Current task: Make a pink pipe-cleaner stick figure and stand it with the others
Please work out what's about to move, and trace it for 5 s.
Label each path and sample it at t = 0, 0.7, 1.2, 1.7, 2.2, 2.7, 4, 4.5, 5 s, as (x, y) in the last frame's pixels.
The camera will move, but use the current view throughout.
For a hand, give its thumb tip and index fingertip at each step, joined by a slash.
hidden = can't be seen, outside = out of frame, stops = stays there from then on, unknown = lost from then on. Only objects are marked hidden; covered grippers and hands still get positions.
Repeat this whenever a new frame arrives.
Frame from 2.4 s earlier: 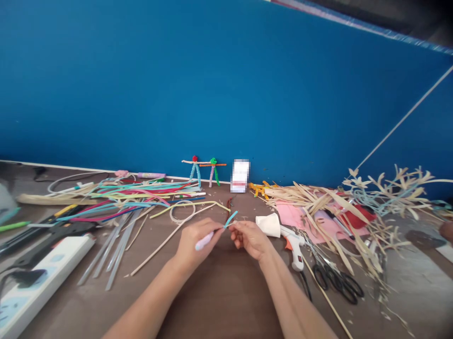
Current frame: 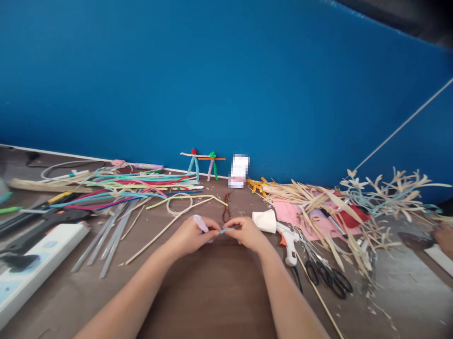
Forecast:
pink pipe-cleaner stick figure with blue arms: (209, 230) (209, 226) (201, 224) (203, 236) (205, 229) (199, 222) (208, 237) (204, 221) (213, 224)
left hand: (217, 232)/(220, 238) (210, 228)/(211, 230) (216, 220)/(215, 224) (216, 243)/(217, 244) (211, 233)/(216, 233) (214, 219)/(215, 219) (222, 245)/(224, 246) (217, 220)/(219, 216) (217, 225)/(221, 215)
right hand: (224, 231)/(222, 231) (222, 232)/(217, 232) (228, 226)/(221, 225) (225, 232)/(223, 228) (226, 225)/(223, 224) (227, 224)/(225, 223) (227, 229)/(227, 224) (231, 216)/(230, 222) (220, 227)/(221, 224)

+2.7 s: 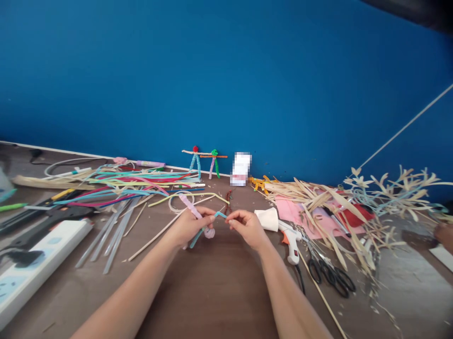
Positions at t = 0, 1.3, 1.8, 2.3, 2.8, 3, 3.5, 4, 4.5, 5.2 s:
pink pipe-cleaner stick figure with blue arms: (201, 219) (210, 235) (206, 219) (215, 222) (224, 220) (225, 215) (227, 209) (207, 220) (207, 218) (205, 224)
left hand: (216, 216)/(217, 217) (224, 243)/(226, 244) (219, 218)/(221, 214) (219, 223)/(223, 213) (219, 226)/(216, 235) (210, 213)/(208, 215) (229, 225)/(228, 217) (222, 218)/(222, 215) (221, 218)/(221, 214) (220, 232)/(218, 232)
right hand: (229, 222)/(227, 221) (229, 227)/(229, 222) (233, 214)/(232, 220) (222, 225)/(223, 222) (231, 221)/(232, 221) (234, 217)/(235, 218) (232, 214)/(232, 218) (213, 227)/(212, 228) (233, 213)/(230, 214) (228, 231)/(226, 228)

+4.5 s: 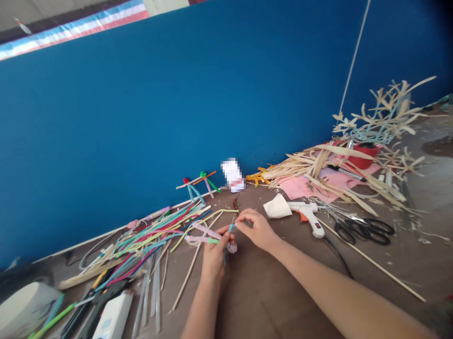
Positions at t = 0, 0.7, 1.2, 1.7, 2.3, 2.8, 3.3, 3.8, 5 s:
left hand: (230, 232)/(230, 227) (235, 245)/(234, 246) (237, 240)/(238, 240) (228, 232)/(229, 232) (235, 240)/(236, 241) (233, 234)/(233, 233) (229, 233)/(232, 230) (239, 242)/(241, 241) (231, 235)/(233, 232)
right hand: (238, 222)/(236, 224) (241, 241)/(240, 238) (240, 226)/(235, 220) (237, 236)/(233, 238) (240, 226)/(239, 224) (238, 231)/(235, 234) (239, 226)/(236, 227) (240, 228)/(236, 226) (239, 230)/(237, 233)

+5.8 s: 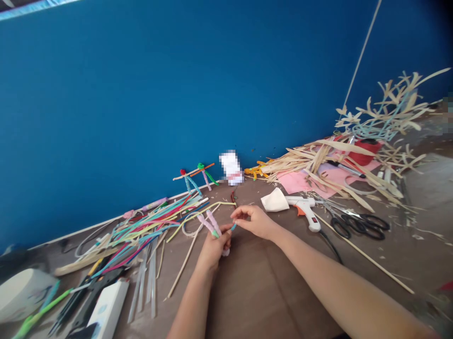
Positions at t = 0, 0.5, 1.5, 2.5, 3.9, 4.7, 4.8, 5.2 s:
pink pipe-cleaner stick figure with blue arms: (217, 234) (227, 228) (221, 232) (217, 233) (228, 237) (221, 233) stops
left hand: (233, 230)/(234, 225) (239, 219)/(241, 212) (236, 228)/(240, 221) (230, 224)/(233, 217) (231, 229)/(237, 219) stops
right hand: (236, 220)/(232, 219) (241, 210)/(239, 206) (238, 214)/(240, 218) (235, 220)/(236, 217) (238, 211)/(241, 218) (239, 218)/(235, 215) (238, 218)/(235, 216) (237, 219)/(234, 220)

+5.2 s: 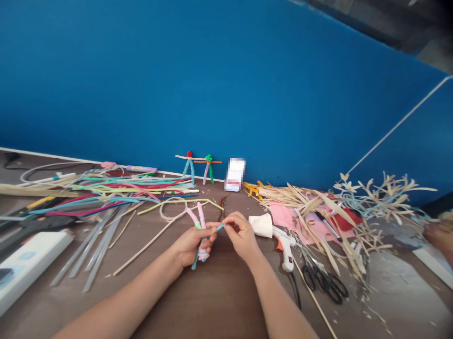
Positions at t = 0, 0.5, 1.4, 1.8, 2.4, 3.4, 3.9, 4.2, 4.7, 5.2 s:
left hand: (218, 230)/(223, 225) (218, 232)/(226, 226) (218, 236)/(220, 234) (217, 225)/(219, 221) (214, 230)/(223, 223) (221, 229)/(225, 226) (217, 233)/(219, 232) (218, 229)/(221, 226) (218, 234)/(222, 233) (218, 233)/(221, 235)
right hand: (227, 225)/(223, 225) (227, 220)/(229, 227) (226, 225)/(225, 229) (231, 217)/(229, 221) (230, 218)/(228, 223) (228, 222)/(229, 222) (226, 225)/(226, 222) (227, 223)/(229, 221) (226, 226)/(227, 225) (228, 227)/(227, 227)

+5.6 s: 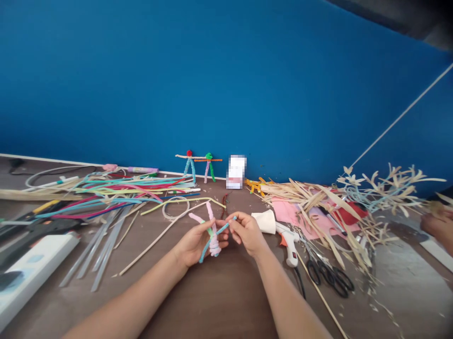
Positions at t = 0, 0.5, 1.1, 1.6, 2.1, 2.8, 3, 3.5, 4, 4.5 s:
pink pipe-cleaner stick figure with blue arms: (213, 235) (227, 226) (234, 229) (229, 219) (229, 218) (218, 230) (218, 234) (216, 237) (218, 237) (220, 236)
left hand: (217, 219)/(226, 224) (226, 235)/(229, 237) (228, 242)/(229, 237) (221, 222)/(221, 224) (220, 225)/(221, 218) (213, 213)/(214, 208) (214, 215)/(218, 211) (215, 214)/(219, 214) (213, 217)/(218, 216) (208, 217)/(216, 216)
right hand: (230, 220)/(228, 223) (245, 208)/(241, 211) (249, 206)/(244, 211) (230, 223)/(226, 228) (232, 215)/(226, 224) (220, 221)/(214, 229) (219, 223)/(213, 229) (216, 227)/(212, 234) (219, 224)/(213, 233) (220, 224)/(214, 231)

